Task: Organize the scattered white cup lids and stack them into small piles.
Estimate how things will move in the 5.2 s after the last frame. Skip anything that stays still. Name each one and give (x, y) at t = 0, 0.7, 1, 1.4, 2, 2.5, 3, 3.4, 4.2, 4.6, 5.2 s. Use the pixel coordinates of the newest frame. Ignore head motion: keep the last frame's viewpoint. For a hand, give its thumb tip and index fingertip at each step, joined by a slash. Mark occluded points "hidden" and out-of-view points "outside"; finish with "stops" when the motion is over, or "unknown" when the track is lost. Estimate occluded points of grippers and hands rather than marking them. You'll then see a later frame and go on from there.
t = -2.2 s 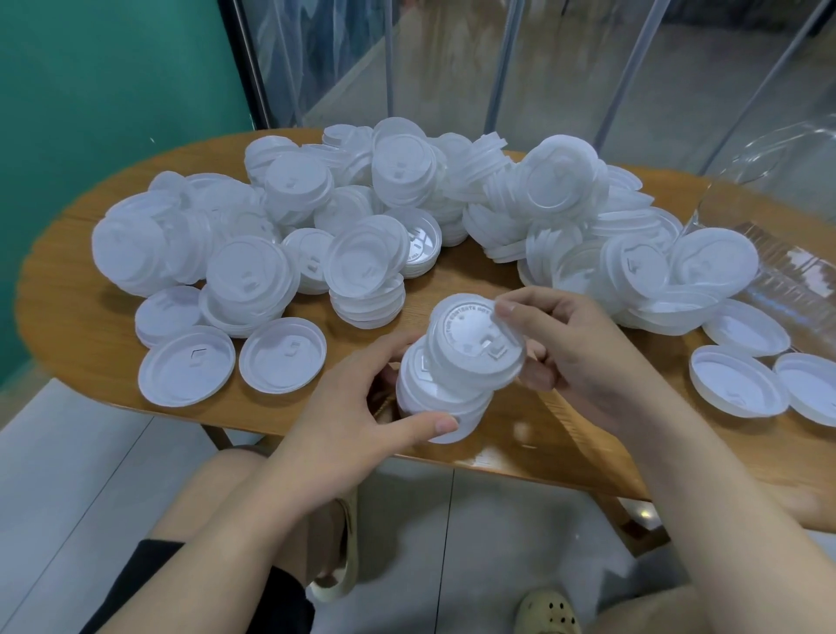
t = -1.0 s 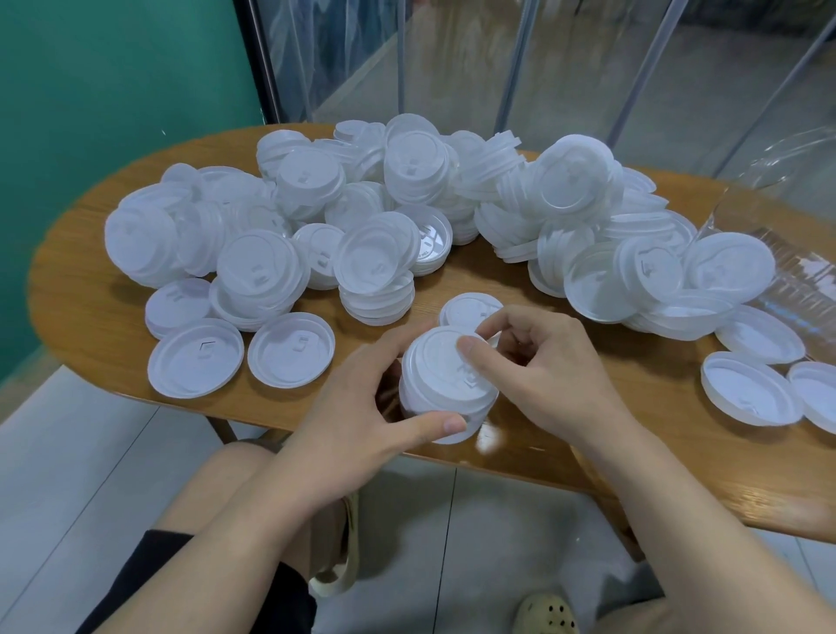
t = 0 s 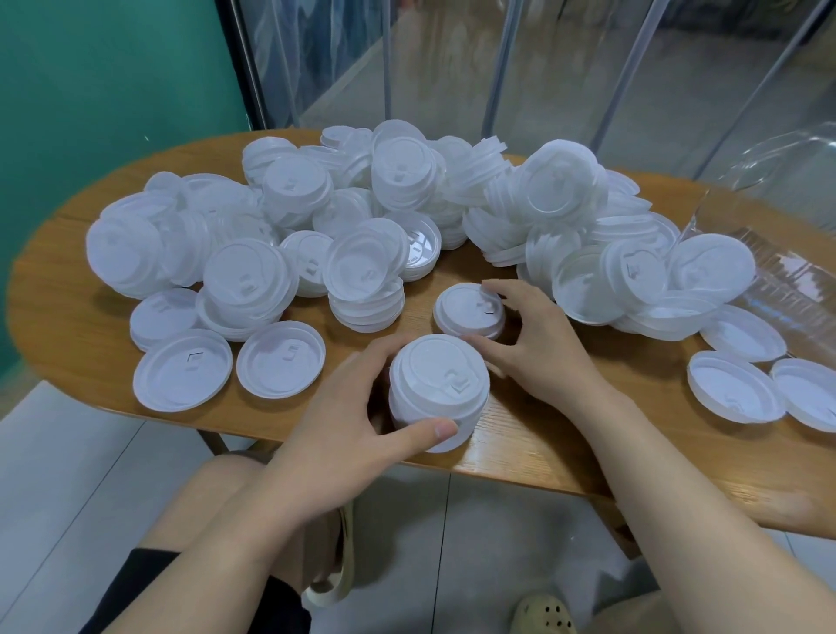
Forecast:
tall stack of white cup lids: (439, 395) (432, 399) (438, 396) (436, 397) (408, 366) (404, 371) (405, 372) (404, 380) (406, 374) stops
white cup lid: (469, 311) (458, 348) (445, 367) (442, 371) (405, 343) (397, 350) (398, 352) hidden hidden hidden hidden
white cup lid: (361, 263) (361, 263) (361, 263) (361, 263) (346, 262) (382, 244) (398, 299) (404, 331) (396, 350) (397, 350) (402, 346)
left hand: (456, 432)/(432, 341) (454, 436)/(433, 340) (453, 441)/(433, 342) (458, 440)/(426, 328) (440, 398)/(397, 303) (429, 408)/(395, 320) (429, 406)/(392, 317) (432, 402)/(395, 321) (431, 407)/(398, 324) (431, 411)/(394, 308) (421, 397)/(396, 316)
right hand: (459, 340)/(480, 285) (459, 396)/(453, 309) (446, 419)/(436, 331) (441, 426)/(438, 328) (372, 247)/(394, 244) (410, 222)/(418, 230) (457, 301)/(455, 279) (447, 350)/(434, 318) (403, 381)/(415, 310) (397, 381)/(410, 307) (385, 277)/(389, 237)

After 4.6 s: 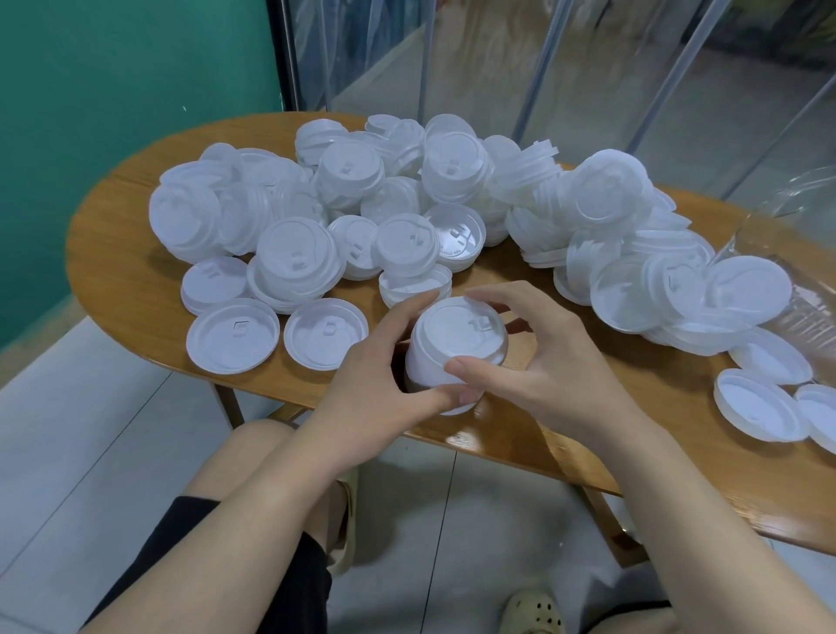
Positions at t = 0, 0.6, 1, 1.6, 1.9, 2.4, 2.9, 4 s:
white cup lid: (406, 243) (406, 243) (405, 247) (478, 302) (472, 333) (461, 336) (463, 336) (459, 346)
left hand: (474, 396)/(445, 296) (468, 383)/(449, 304) (459, 396)/(445, 310) (466, 393)/(446, 306) (470, 393)/(449, 312) (461, 393)/(441, 313) (472, 395)/(451, 306) (462, 392)/(445, 304)
right hand: (451, 364)/(462, 297) (433, 266)/(439, 228) (397, 272)/(406, 212) (478, 322)/(482, 263) (458, 359)/(476, 301) (435, 366)/(463, 301) (474, 354)/(471, 305) (419, 286)/(418, 284)

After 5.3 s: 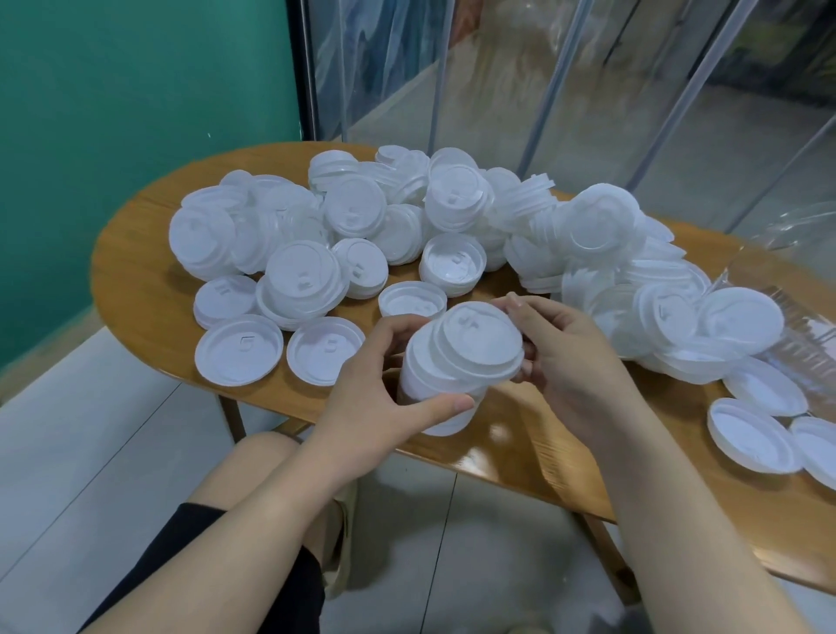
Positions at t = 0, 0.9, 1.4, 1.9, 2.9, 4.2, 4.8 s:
tall stack of white cup lids: (444, 379) (443, 377) (444, 377) (425, 373) (427, 378) (437, 377) (429, 381)
white cup lid: (478, 340) (449, 348) (448, 351) (427, 354) (429, 355) hidden hidden
white cup lid: (411, 302) (411, 302) (411, 302) (408, 299) (460, 289) (445, 347) (432, 357)
left hand: (471, 404)/(436, 327) (465, 399)/(436, 314) (465, 401)/(431, 327) (446, 407)/(412, 333) (454, 403)/(427, 325) (458, 403)/(429, 316) (447, 409)/(423, 326)
right hand: (511, 297)/(482, 310) (454, 331)/(454, 317) (481, 293)/(465, 298) (430, 314)/(422, 315) (508, 278)/(495, 257) (486, 324)/(472, 322) (448, 315)/(436, 298)

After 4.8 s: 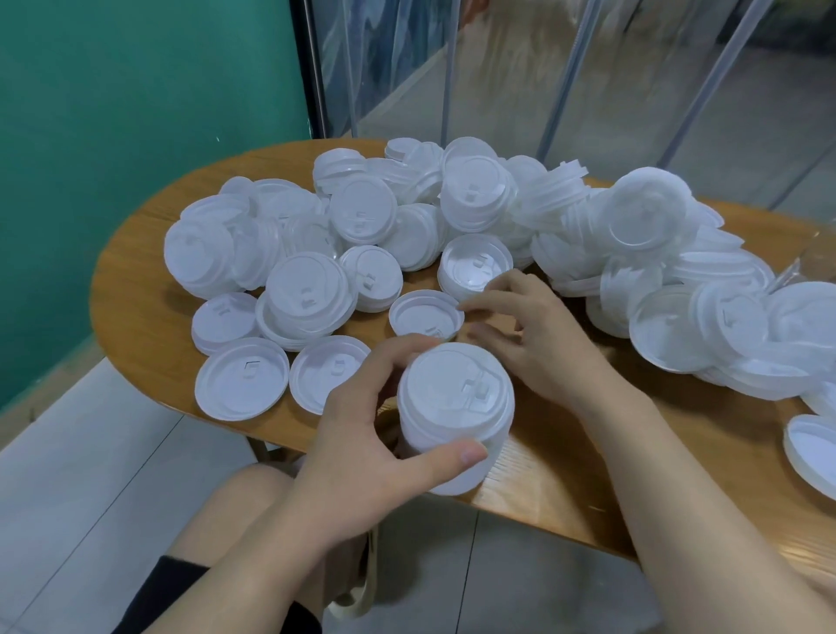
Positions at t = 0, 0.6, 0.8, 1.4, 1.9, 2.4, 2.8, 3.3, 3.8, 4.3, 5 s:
tall stack of white cup lids: (455, 418) (449, 407) (453, 389) (471, 392) (474, 381) (473, 381) (473, 383) (560, 399) (590, 393) stops
white cup lid: (456, 388) (450, 378) (454, 358) hidden hidden hidden hidden hidden hidden hidden hidden
white cup lid: (426, 316) (470, 265) (529, 269) (506, 346) (483, 344) (481, 344) (480, 346) (590, 366) (633, 363) stops
white cup lid: (731, 320) (731, 320) (731, 320) (731, 320) (731, 320) (731, 320) (731, 320) (731, 320) (724, 322) (681, 354) (667, 364)
left hand: (477, 454)/(444, 352) (473, 440)/(440, 338) (490, 421)/(442, 322) (514, 407)/(458, 306) (515, 410)/(457, 316) (514, 407)/(453, 317) (497, 379)/(459, 314) (599, 426)/(540, 327) (649, 425)/(577, 319) (626, 423)/(576, 326) (643, 424)/(579, 327)
right hand: (471, 328)/(457, 309) (491, 281)/(488, 289) (556, 276)/(548, 278) (532, 309)/(503, 330) (501, 308)/(494, 330) (500, 316)/(499, 331) (502, 316)/(504, 329) (702, 350)/(763, 302) (735, 342)/(732, 342) (672, 359)/(713, 295) (635, 414)/(666, 336)

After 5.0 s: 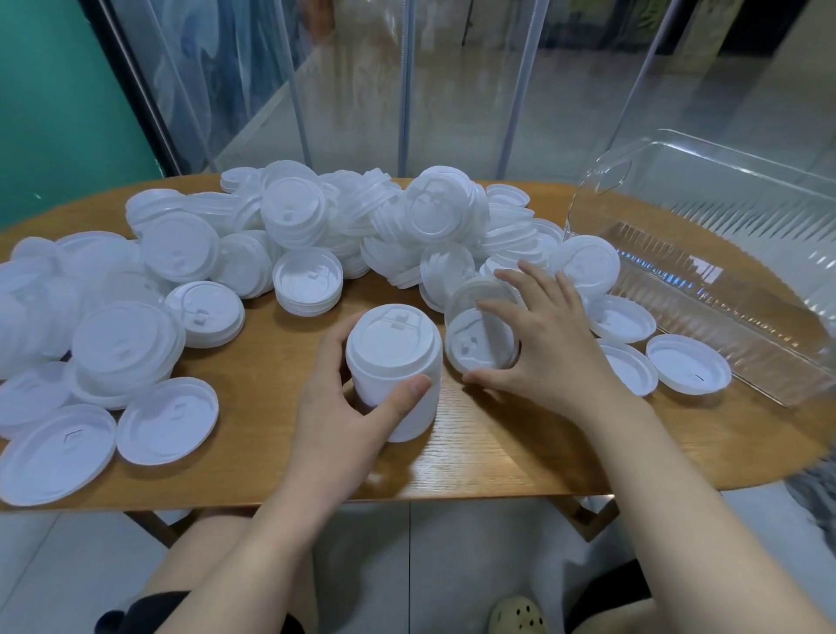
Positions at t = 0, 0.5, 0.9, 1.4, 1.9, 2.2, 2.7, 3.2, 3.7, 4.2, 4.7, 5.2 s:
white cup lid: (481, 327) (424, 313) (401, 339) (401, 339) (399, 338) (399, 339) (400, 338) (399, 339) (398, 339) hidden hidden hidden
white cup lid: hidden hidden hidden hidden hidden hidden hidden (501, 369) (489, 299) (407, 327) (403, 333) (403, 333)
white cup lid: hidden hidden hidden (472, 316) (469, 320) (464, 341) (488, 383) (485, 414) stops
left hand: (435, 382)/(379, 314) (435, 384)/(382, 314) (437, 390)/(390, 312) (444, 398)/(381, 307) (430, 393)/(369, 301) (432, 388)/(384, 311) (430, 388)/(383, 311) (429, 389)/(382, 313) (429, 386)/(380, 310) (437, 382)/(386, 311) (432, 383)/(388, 311) (434, 389)/(388, 311)
right hand: (463, 375)/(477, 304) (415, 349)/(431, 288) (388, 373)/(397, 303) (477, 295)/(484, 267) (491, 318)/(497, 302) (484, 326)/(476, 310) (467, 333)/(497, 327) (474, 408)/(475, 347) (455, 328)/(472, 270) (384, 388)/(380, 309) (391, 385)/(394, 305) (471, 316)/(469, 295)

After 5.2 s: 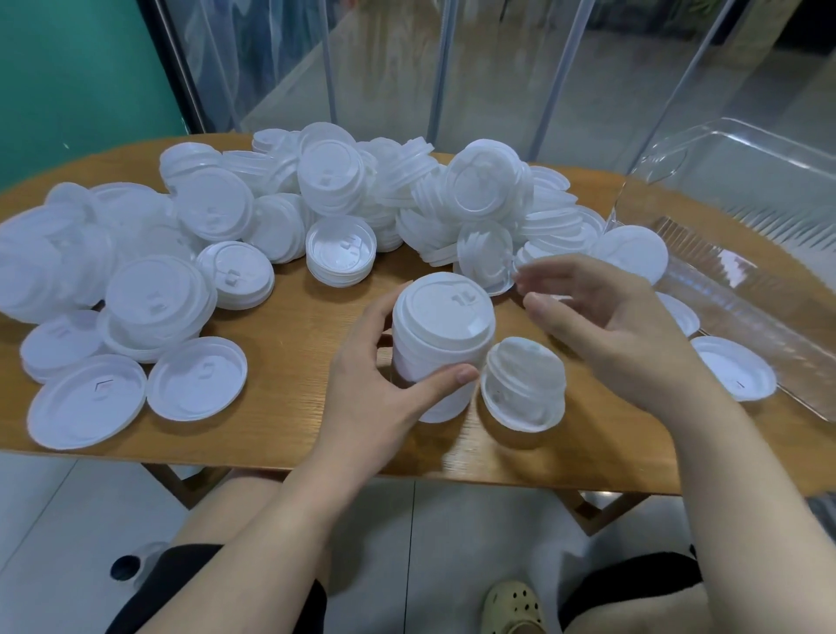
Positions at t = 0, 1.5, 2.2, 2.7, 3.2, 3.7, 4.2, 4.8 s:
white cup lid: (525, 369) (440, 304) (445, 305) (445, 302) (447, 301) (446, 302) hidden hidden
white cup lid: (522, 401) (522, 401) (522, 401) (527, 350) (523, 330) (539, 313) (467, 290) (452, 298)
left hand: (476, 370)/(430, 285) (455, 366)/(413, 294) (457, 401)/(423, 313) (457, 399)/(427, 313) (458, 401)/(429, 314) (455, 402)/(428, 319) (457, 386)/(408, 283) (456, 381)/(421, 290)
right hand: (520, 298)/(516, 276) (437, 354)/(453, 250) (508, 452)/(504, 344) (515, 380)/(524, 302) (510, 360)/(533, 296) (521, 341)/(543, 295) (452, 335)/(470, 260) (516, 316)/(519, 252)

